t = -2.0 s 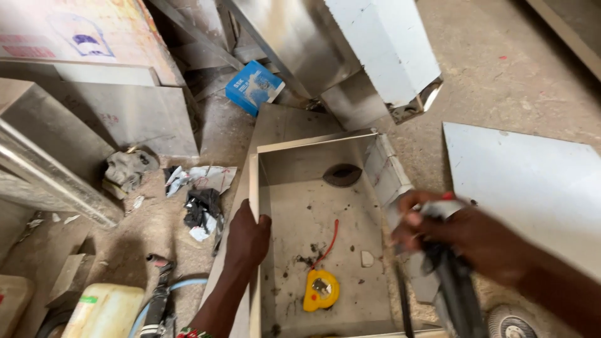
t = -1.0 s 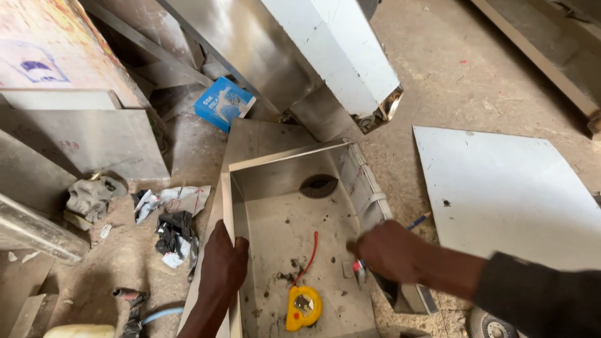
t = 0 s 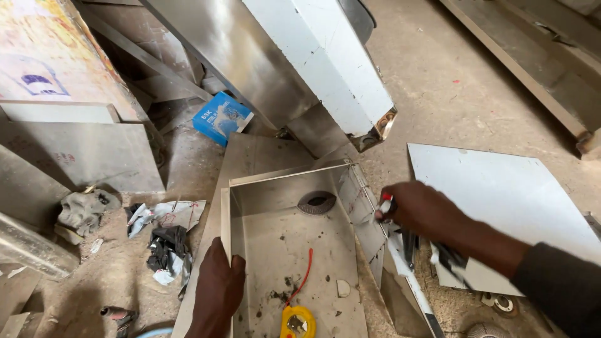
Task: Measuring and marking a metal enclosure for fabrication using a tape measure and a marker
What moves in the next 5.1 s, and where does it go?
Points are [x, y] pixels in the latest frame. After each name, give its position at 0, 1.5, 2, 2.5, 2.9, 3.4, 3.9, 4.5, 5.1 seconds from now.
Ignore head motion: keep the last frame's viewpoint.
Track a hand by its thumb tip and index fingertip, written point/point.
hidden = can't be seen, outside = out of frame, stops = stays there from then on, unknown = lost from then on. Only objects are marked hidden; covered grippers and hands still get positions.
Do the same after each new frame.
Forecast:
stainless steel enclosure frame: [305, 258] [315, 251] [310, 252] [302, 253] [303, 257] [300, 256] [309, 247] [304, 256] [304, 256]
red and blue marker pen: [393, 205] [426, 268] [420, 273] [410, 277] [406, 278] [408, 275] [399, 182] [391, 184] [367, 173]
crumpled black and white protective film: [427, 249] [422, 279] [414, 278] [404, 283] [392, 286] [385, 269] [410, 221] [391, 220] [393, 215]
left hand: [234, 258]/[231, 263] [388, 221]/[370, 223] [306, 226]/[315, 222] [348, 195]/[327, 195] [345, 281]/[353, 277] [361, 261]/[372, 268] [315, 259]/[325, 250] [219, 271]/[234, 269] [220, 271]/[233, 269]
right hand: [374, 218]/[383, 219] [398, 285]/[421, 283] [408, 283]/[416, 286] [400, 286]/[415, 286] [402, 287]/[413, 286] [399, 285]/[408, 283] [385, 185]/[376, 188] [364, 189]/[362, 191] [351, 181]/[353, 187]

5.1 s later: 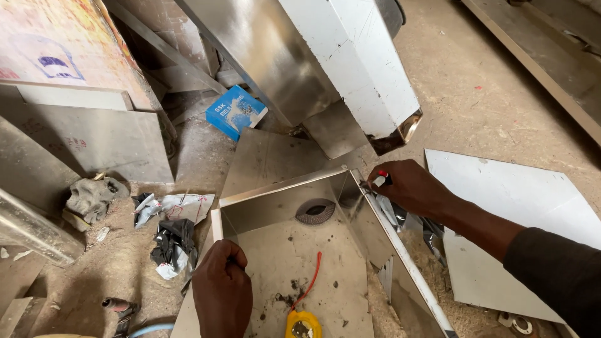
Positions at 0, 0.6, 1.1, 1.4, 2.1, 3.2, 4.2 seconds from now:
red and blue marker pen: [387, 177] [408, 192] [393, 173] [410, 189] [412, 188] [405, 186] [396, 196]
right hand: [369, 184]/[371, 191] [380, 196]/[380, 195] [368, 177]/[375, 178] [380, 195]/[377, 194] [378, 193]/[380, 201] [376, 195]/[376, 193] [388, 203]/[379, 197]

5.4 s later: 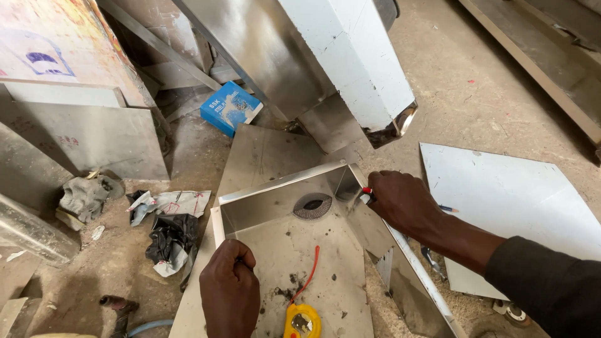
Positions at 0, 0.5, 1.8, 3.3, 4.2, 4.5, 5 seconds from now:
stainless steel enclosure frame: [315, 255] [315, 253] [318, 256] [320, 257] [322, 258] [321, 257] [327, 254]
red and blue marker pen: [408, 200] hidden [462, 253] [471, 264] [588, 251] [454, 278] [454, 283]
crumpled black and white protective film: [424, 252] [441, 233] [424, 266] [458, 276] [563, 325] [488, 331] [477, 333]
left hand: [233, 270]/[247, 269] [235, 266]/[248, 270] [234, 270]/[250, 271] [237, 272]/[253, 273] [248, 270]/[264, 275] [359, 260]/[372, 275] [373, 276]/[384, 273]
right hand: [373, 201]/[380, 200] [415, 187]/[414, 200] [432, 265]/[402, 249] [460, 275]/[434, 263] [522, 270]/[527, 278] [424, 299]/[429, 283] [422, 290]/[456, 297]

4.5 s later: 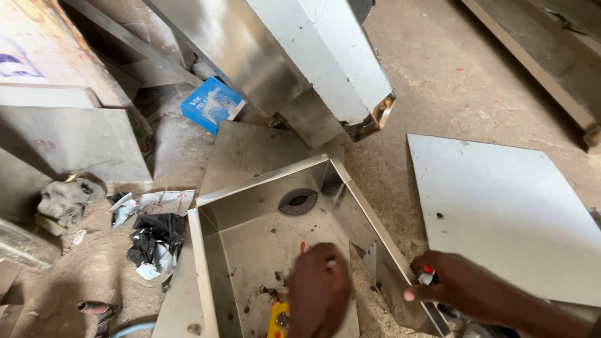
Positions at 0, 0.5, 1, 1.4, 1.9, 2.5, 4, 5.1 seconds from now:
crumpled black and white protective film: [465, 324] [456, 326] [458, 331] [454, 331] [451, 334] [450, 334] outside outside
left hand: [335, 257]/[348, 271] [352, 272]/[362, 268] [382, 238]/[388, 236] [379, 243]/[389, 241] [349, 251]/[351, 244] [356, 254]/[363, 257] [341, 282]/[339, 273] [365, 252]/[369, 257]
right hand: [402, 294]/[409, 277] [403, 284]/[436, 290] [407, 280]/[425, 293] [406, 280]/[425, 294] [401, 282]/[433, 292] [401, 282]/[427, 293] [400, 283]/[428, 293] [402, 284]/[423, 297]

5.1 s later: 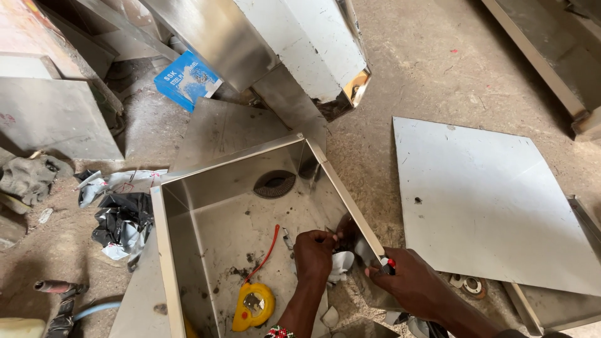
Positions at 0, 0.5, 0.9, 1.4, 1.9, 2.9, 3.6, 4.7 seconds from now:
red and blue marker pen: [393, 265] [393, 264] [394, 263] [395, 262] [394, 263] [395, 268] [227, 293] outside
crumpled black and white protective film: [418, 325] [416, 325] [418, 324] [418, 324] [421, 327] [410, 326] [220, 250] [134, 314]
left hand: [334, 235]/[338, 240] [331, 246]/[328, 257] [328, 235]/[332, 251] [321, 287]/[318, 277] [332, 264]/[339, 265] [343, 297]/[347, 301] [201, 281]/[188, 245] [64, 311]/[75, 302]
right hand: [366, 267]/[387, 280] [367, 267]/[377, 273] [366, 265]/[385, 278] [367, 265]/[389, 276] [366, 269]/[380, 280] [363, 266]/[369, 279] [126, 298]/[143, 279] outside/[81, 316]

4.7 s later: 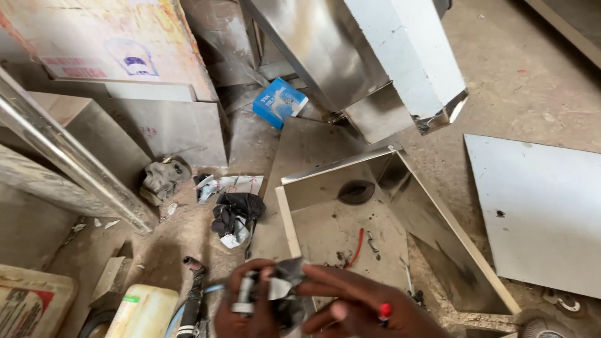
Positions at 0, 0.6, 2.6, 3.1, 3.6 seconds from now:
stainless steel enclosure frame: [380, 244] [372, 242] [363, 198] [355, 206] [355, 206]
red and blue marker pen: [385, 315] [490, 253] [424, 226] hidden hidden
crumpled black and white protective film: [272, 293] [238, 274] stops
left hand: [267, 271]/[268, 267] [305, 285]/[276, 272] unknown
right hand: [330, 304]/[307, 268] [473, 237]/[468, 239] [388, 234]/[368, 213] unknown

